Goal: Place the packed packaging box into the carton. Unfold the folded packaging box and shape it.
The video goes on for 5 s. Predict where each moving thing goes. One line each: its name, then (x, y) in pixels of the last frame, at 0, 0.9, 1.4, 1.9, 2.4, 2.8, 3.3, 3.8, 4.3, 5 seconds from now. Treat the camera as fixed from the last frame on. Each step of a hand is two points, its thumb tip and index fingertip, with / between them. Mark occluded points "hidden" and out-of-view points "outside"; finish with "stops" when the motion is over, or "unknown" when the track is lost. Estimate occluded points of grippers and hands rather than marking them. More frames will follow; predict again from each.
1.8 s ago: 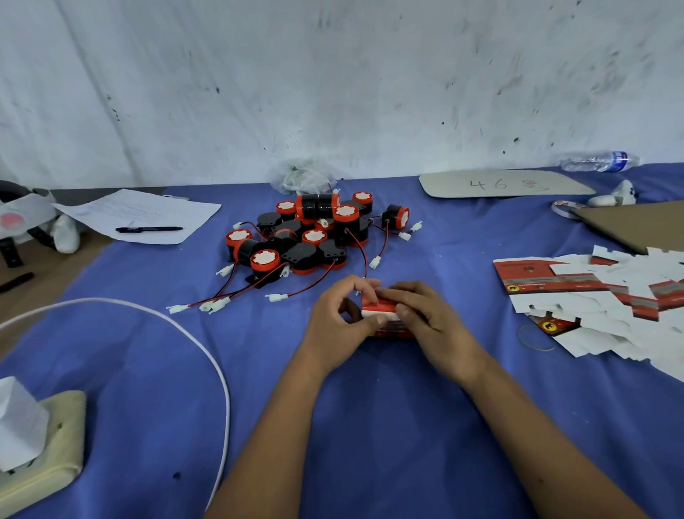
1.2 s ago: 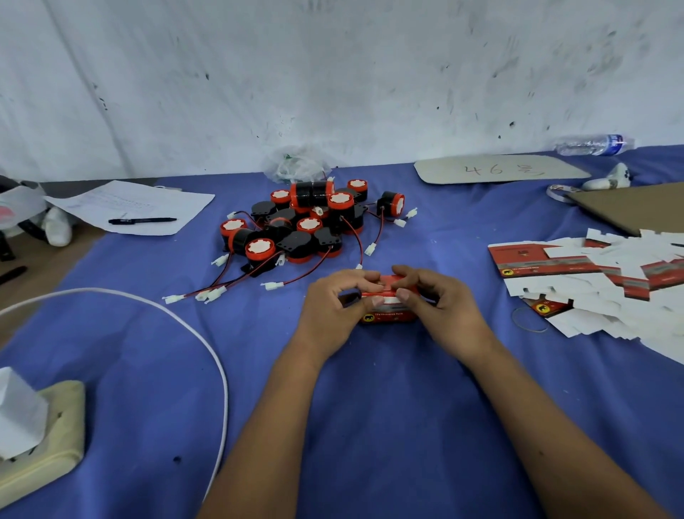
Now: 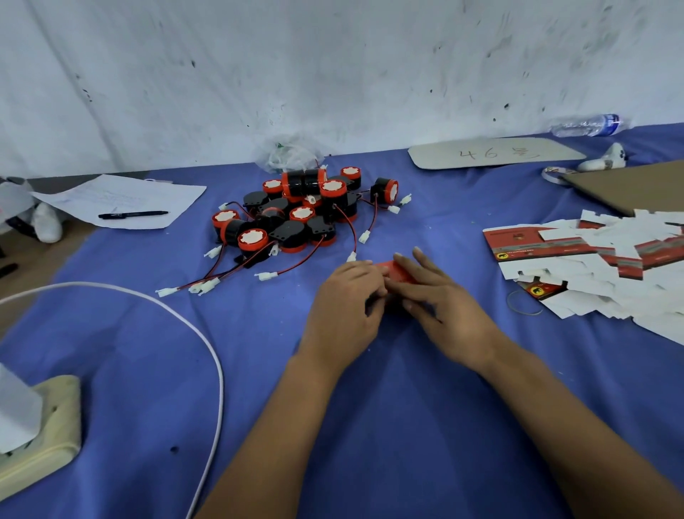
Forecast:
red printed packaging box: (524, 245) (524, 245) (524, 245) (524, 245) (521, 238) (477, 233) (371, 241) (369, 243) (381, 270) (404, 256)
left hand: (378, 291)/(371, 299) outside outside (578, 217)/(576, 214) (510, 240)/(504, 238) (451, 216)/(462, 209) (367, 268)/(370, 246) (354, 267)/(354, 244) (350, 273)/(367, 233) (422, 286)/(382, 221)
right hand: (406, 300)/(382, 278) outside outside outside (506, 258)/(536, 226) (478, 278)/(486, 211) (357, 280)/(379, 224) (364, 284)/(388, 213) (354, 292)/(376, 219) (409, 227)/(433, 195)

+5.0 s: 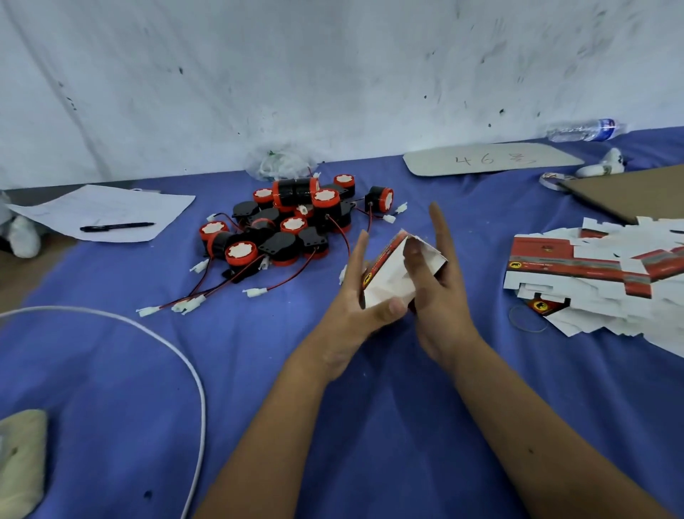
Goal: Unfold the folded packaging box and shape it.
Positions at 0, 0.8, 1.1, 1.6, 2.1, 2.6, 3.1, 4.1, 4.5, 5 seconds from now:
red printed packaging box: (401, 272) (348, 286) (371, 282) (361, 270) (384, 258) (391, 245) (354, 255) (363, 259) (375, 263) (372, 274)
left hand: (421, 309)/(377, 234) (369, 298)/(359, 265) (365, 320)/(356, 238) (344, 284)/(357, 242) (373, 269)/(368, 228) (388, 264)/(395, 266) (337, 267)/(349, 240) (360, 264)/(360, 238) (363, 269)/(375, 250) (373, 306)/(364, 235)
right hand: (405, 241)/(430, 206) (360, 292)/(353, 259) (385, 279)/(382, 253) (366, 282)/(360, 236) (383, 257)/(401, 222) (414, 237)/(370, 236) (387, 252)/(341, 264) (391, 247)/(343, 258) (387, 249)/(348, 259) (377, 267)/(359, 262)

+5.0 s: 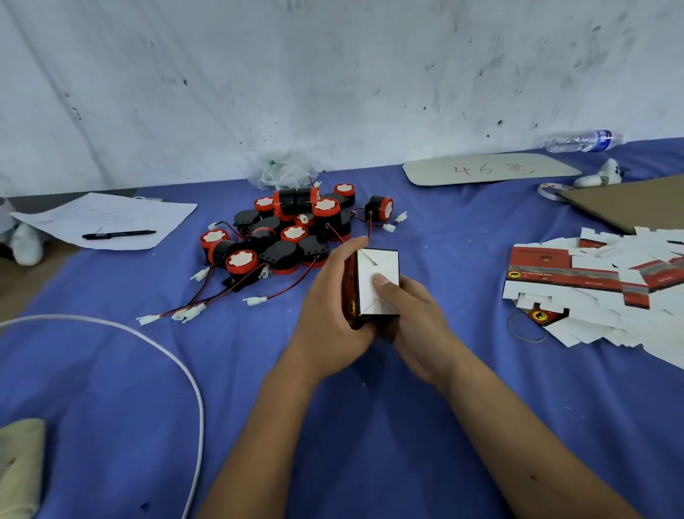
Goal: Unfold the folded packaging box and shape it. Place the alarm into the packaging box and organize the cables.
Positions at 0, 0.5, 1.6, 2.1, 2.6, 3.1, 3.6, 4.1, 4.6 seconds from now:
red printed packaging box: (372, 285) (383, 288) (345, 273) (230, 268) (263, 273) (318, 282) (318, 284) (335, 296) (330, 294)
black and red wired alarm: (313, 248) (313, 248) (313, 248) (327, 272) (342, 297) (368, 294) (344, 254) (333, 285) (320, 274)
left hand: (373, 315)/(364, 245) (381, 312)/(374, 249) (329, 270)/(320, 261) (183, 276)/(198, 285) (237, 282)/(239, 275) (288, 284)/(294, 281) (291, 277)/(301, 271) (305, 277)/(327, 268) (311, 282)/(330, 275)
right hand: (377, 277)/(359, 272) (383, 275)/(373, 265) (342, 318)/(325, 292) (294, 261)/(293, 236) (338, 278)/(350, 288) (343, 301)/(376, 287) (350, 265)/(344, 231) (342, 286)/(309, 264) (332, 282)/(315, 254)

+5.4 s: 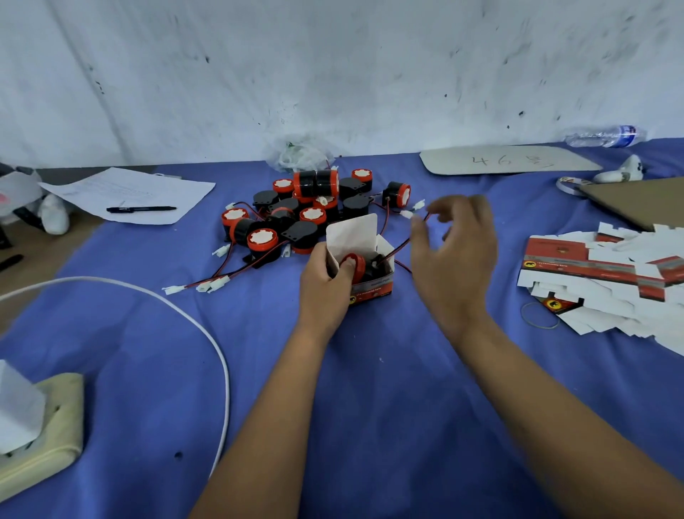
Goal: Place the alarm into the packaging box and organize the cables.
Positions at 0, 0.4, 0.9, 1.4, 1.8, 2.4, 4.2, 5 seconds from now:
red printed packaging box: (362, 270) (360, 274) (366, 276) (368, 277) (370, 274) (386, 269) stops
left hand: (348, 258)/(345, 254) (348, 261)/(349, 256) (347, 268)/(355, 247) (352, 274)/(363, 249) (375, 296)/(362, 257) (378, 270)/(374, 242) (366, 265)/(364, 247) (381, 294)/(370, 263)
right hand: (419, 216)/(427, 211) (371, 236)/(374, 243) (371, 246)/(372, 240) (363, 262)/(355, 249) (359, 273)/(357, 257) (381, 263)/(379, 260) (360, 231)/(369, 257) (383, 257)/(373, 260)

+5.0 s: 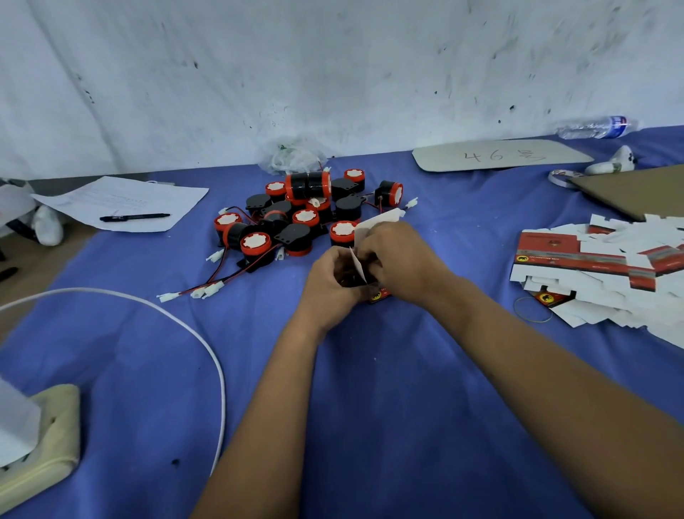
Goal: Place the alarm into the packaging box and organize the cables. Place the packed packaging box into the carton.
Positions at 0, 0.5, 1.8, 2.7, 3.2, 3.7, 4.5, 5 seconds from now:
red printed packaging box: (375, 268) (380, 264) (388, 282) (384, 282) (389, 286) (390, 285) (389, 282) (412, 293)
left hand: (375, 293)/(362, 263) (348, 278)/(366, 251) (375, 285)/(377, 269) (384, 301)/(373, 252) (371, 282)/(372, 271) (386, 290)/(375, 286) (393, 293)/(394, 281) (400, 300)/(413, 290)
right hand: (375, 257)/(365, 260) (365, 280)/(362, 290) (389, 295)/(392, 270) (387, 281)/(371, 262) (391, 279)/(387, 271) (405, 280)/(395, 275) (412, 295)/(407, 287) (414, 293)/(412, 283)

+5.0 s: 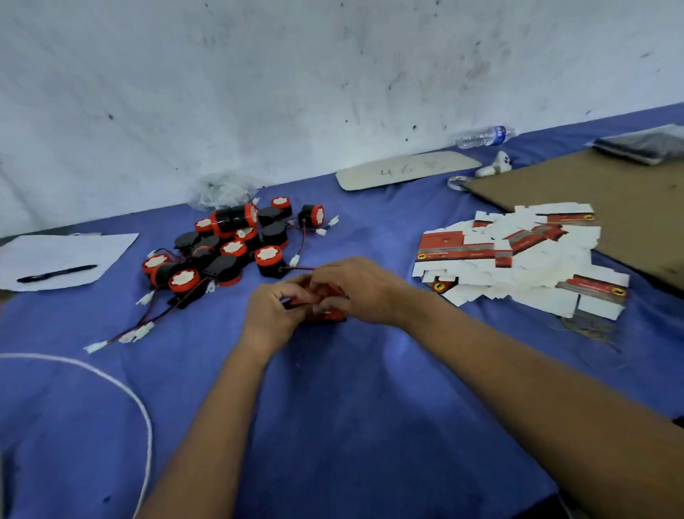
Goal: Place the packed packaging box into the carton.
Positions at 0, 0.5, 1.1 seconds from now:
red printed packaging box: (324, 302) outside hidden
left hand: (317, 310)/(324, 299) outside outside
right hand: (323, 301)/(321, 293) outside outside

